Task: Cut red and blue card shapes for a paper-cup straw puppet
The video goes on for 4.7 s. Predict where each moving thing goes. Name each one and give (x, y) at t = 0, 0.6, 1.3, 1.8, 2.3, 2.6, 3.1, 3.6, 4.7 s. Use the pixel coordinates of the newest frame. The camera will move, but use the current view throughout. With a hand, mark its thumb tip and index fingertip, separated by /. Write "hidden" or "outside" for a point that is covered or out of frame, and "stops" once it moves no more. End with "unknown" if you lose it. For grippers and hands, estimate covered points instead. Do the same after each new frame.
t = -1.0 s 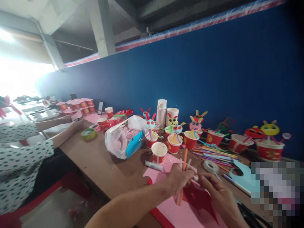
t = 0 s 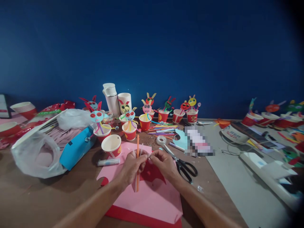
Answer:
bunch of orange and pale straws: (138, 163) (138, 164) (138, 164) (138, 164) (137, 164) (134, 160) (132, 158) (133, 160) (130, 162)
left hand: (148, 156)/(146, 158) (148, 157)/(145, 159) (148, 158)/(146, 158) (148, 158)/(146, 159) (147, 154)/(148, 155) (134, 143)/(144, 148) (133, 148)/(141, 151) (138, 152)/(138, 152) (135, 152)/(137, 151)
right hand: (151, 157)/(151, 160) (152, 156)/(151, 158) (152, 157)/(152, 160) (152, 157)/(152, 159) (154, 153)/(155, 157) (157, 151)/(157, 154) (153, 156)/(154, 159) (151, 158)/(152, 159) (164, 145)/(163, 148)

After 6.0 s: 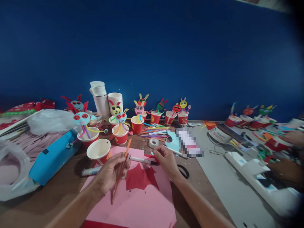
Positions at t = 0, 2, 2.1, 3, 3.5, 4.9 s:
bunch of orange and pale straws: (121, 170) (121, 177) (122, 177) (122, 178) (122, 178) hidden
right hand: (155, 150)/(154, 153) (95, 117)/(97, 113) stops

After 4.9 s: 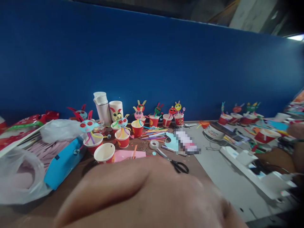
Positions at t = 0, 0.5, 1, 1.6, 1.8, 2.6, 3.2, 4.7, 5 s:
bunch of orange and pale straws: hidden (129, 172) (131, 172) (133, 165) (133, 166) (137, 170) (136, 173) (140, 170) (140, 170)

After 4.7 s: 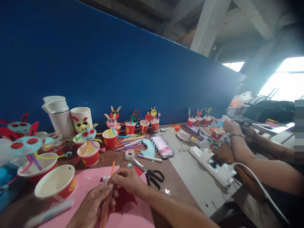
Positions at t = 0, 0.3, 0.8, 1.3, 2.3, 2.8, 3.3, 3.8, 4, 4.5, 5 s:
bunch of orange and pale straws: (108, 195) (109, 195) (107, 201) (107, 200) (106, 199) (107, 200) (107, 200) (109, 199) (109, 193) (108, 182) (111, 183)
left hand: (114, 184)/(116, 192) (114, 183)/(116, 189) (111, 184)/(117, 189) (110, 183)/(117, 191) (112, 183)/(116, 190) (114, 184)/(117, 192) (113, 185)/(115, 177) (111, 183)/(117, 178) (110, 184)/(117, 185) (110, 186)/(111, 191) (114, 186)/(115, 194)
right hand: (113, 178)/(112, 184) (113, 178)/(113, 183) (114, 175)/(115, 181) (115, 174)/(114, 181) (113, 177)/(112, 185) (112, 178)/(115, 186) (115, 176)/(113, 179) (115, 175)/(111, 174) (119, 170)/(115, 170) (117, 173)/(112, 179) (116, 174)/(117, 186)

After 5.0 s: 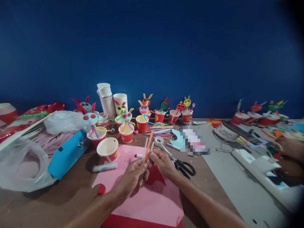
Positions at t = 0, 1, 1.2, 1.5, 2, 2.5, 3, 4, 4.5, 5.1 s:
black-handled scissors: (176, 161) (176, 161) (176, 161) (176, 161) (176, 161) (176, 161) (176, 161) (176, 161) (176, 160) (197, 167)
left hand: (148, 162)/(149, 169) (148, 161)/(148, 171) (148, 162)/(149, 172) (148, 161)/(149, 169) (149, 163)/(150, 167) (151, 163)/(150, 170) (150, 164)/(151, 171) (146, 158)/(149, 161) (144, 157)/(147, 159) (143, 157)/(146, 160)
right hand: (150, 153)/(150, 163) (151, 151)/(150, 149) (151, 151)/(149, 149) (151, 151)/(151, 153) (151, 153)/(150, 148) (151, 151)/(148, 150) (150, 152)/(149, 156) (160, 151)/(157, 150) (183, 167)/(180, 161) (204, 173)/(192, 161)

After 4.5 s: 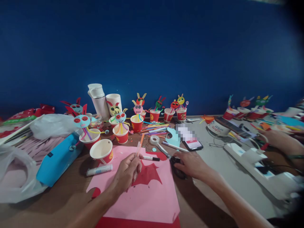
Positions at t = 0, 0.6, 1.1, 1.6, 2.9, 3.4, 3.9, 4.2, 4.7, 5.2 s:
bunch of orange and pale straws: (137, 159) (136, 160) (137, 160) (138, 161) (140, 167) (139, 166) (138, 166) (140, 166) (138, 164) (137, 164)
black-handled scissors: (171, 158) (191, 164) (163, 156) (162, 157) (165, 160) (165, 159) (178, 146) (173, 156) (158, 161) (160, 160)
left hand: (139, 157)/(142, 159) (138, 157)/(141, 160) (139, 159)/(142, 162) (140, 160)/(143, 163) (143, 162)/(146, 167) (142, 161)/(146, 166) (140, 160)/(147, 163) (141, 161)/(147, 160) (143, 163)/(144, 164) (141, 160)/(140, 151)
right hand: (178, 164)/(176, 159) (197, 168)/(187, 158) (170, 168)/(158, 156) (170, 168)/(159, 158) (170, 170)/(161, 158) (168, 165)/(161, 156) (177, 153)/(172, 142) (173, 164)/(167, 149) (168, 169)/(157, 156) (168, 169)/(160, 157)

